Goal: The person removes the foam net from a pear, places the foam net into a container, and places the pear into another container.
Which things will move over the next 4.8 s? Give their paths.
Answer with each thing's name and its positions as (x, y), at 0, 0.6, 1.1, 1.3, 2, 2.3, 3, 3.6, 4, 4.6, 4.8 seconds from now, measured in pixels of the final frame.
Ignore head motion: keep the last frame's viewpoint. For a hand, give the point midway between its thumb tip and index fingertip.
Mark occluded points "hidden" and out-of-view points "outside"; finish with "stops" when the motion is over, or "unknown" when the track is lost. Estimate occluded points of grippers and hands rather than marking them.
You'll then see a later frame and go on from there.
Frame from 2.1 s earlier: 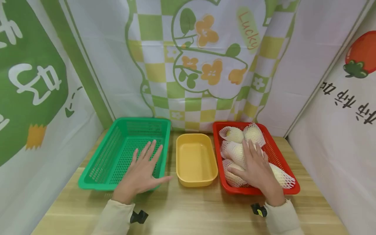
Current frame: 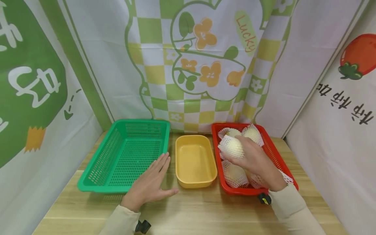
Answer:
yellow pear: (234, 148) (215, 160) (201, 190) (197, 199) (192, 213) stops
white foam net: (231, 147) (212, 159) (197, 189) (194, 198) (188, 213) stops
right hand: (222, 147) (205, 159) (191, 187) (188, 197) (183, 210) (183, 211) (184, 213) (183, 213) (182, 213) (182, 210) (182, 209)

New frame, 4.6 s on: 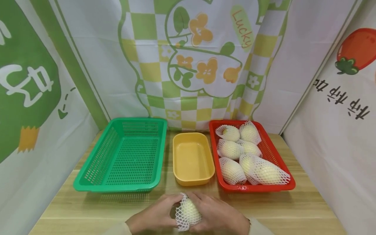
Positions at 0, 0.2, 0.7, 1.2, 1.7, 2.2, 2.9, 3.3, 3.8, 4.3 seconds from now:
yellow pear: (190, 211) (190, 212) (190, 212) (187, 209) (185, 209) (180, 211) (175, 212) (169, 211) (167, 209) (168, 208)
white foam net: (187, 212) (187, 212) (188, 212) (187, 210) (186, 210) (186, 211) (184, 213) (182, 213) (185, 211) (195, 207)
left hand: (182, 211) (183, 210) (184, 208) (179, 207) (179, 209) (177, 212) (175, 214) (170, 211) (170, 209) (168, 207)
right hand: (180, 208) (180, 207) (180, 207) (180, 208) (183, 215) (180, 214) (179, 216) (181, 216) (188, 215) (198, 209)

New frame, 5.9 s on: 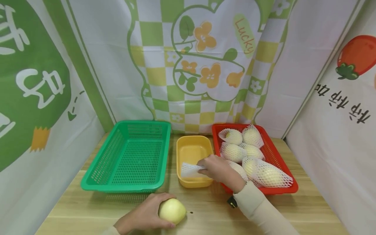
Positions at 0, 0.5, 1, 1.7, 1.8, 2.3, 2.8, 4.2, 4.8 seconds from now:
yellow pear: (173, 211) (174, 211) (174, 212) (174, 212) (173, 213) (173, 217) (170, 211) (151, 172) (151, 176)
left hand: (172, 210) (173, 210) (173, 209) (173, 208) (172, 209) (170, 215) (172, 209) (150, 171) (149, 175)
right hand: (194, 172) (192, 175) (192, 167) (201, 164) (203, 166) (206, 175) stops

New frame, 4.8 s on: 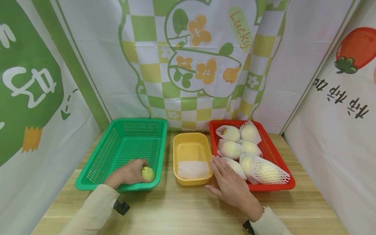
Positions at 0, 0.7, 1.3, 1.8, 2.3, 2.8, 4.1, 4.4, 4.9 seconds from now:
yellow pear: (269, 173) (269, 173) (269, 173) (269, 173) (269, 173) (265, 169) (255, 159) (239, 164) (210, 189)
white foam net: (271, 172) (271, 172) (271, 172) (271, 172) (271, 172) (262, 167) (250, 158) (235, 162) (205, 188)
left hand: (146, 174) (147, 158) (168, 171) (166, 176) stops

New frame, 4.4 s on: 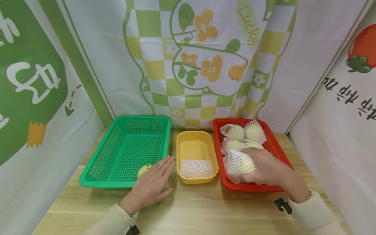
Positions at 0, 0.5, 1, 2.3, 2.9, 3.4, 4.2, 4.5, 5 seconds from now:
yellow pear: (244, 164) (214, 190) (195, 209) (194, 210) (195, 210) stops
white foam net: (240, 163) (209, 189) (190, 209) (190, 210) (192, 210) (192, 209) stops
left hand: (169, 174) (169, 174) (169, 174) (173, 208) (182, 207) (187, 207) (187, 208) (189, 206) (189, 207)
right hand: (232, 165) (205, 187) (189, 206) stops

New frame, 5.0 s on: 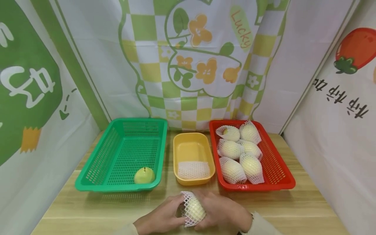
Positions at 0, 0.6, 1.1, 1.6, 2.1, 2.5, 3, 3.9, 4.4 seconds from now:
yellow pear: (196, 210) (193, 208) (188, 208) (184, 206) (177, 202) (179, 200) (175, 201) (178, 205) (180, 206)
white foam net: (193, 209) (193, 208) (193, 208) (196, 208) (202, 203) (208, 191) (205, 204) (202, 154) (189, 152)
left hand: (187, 208) (188, 207) (185, 206) (182, 203) (174, 199) (174, 198) (171, 197) (174, 201) (175, 201)
right hand: (187, 209) (186, 206) (189, 213) (192, 211) (201, 205) (203, 189) (204, 205) (200, 154) (191, 150)

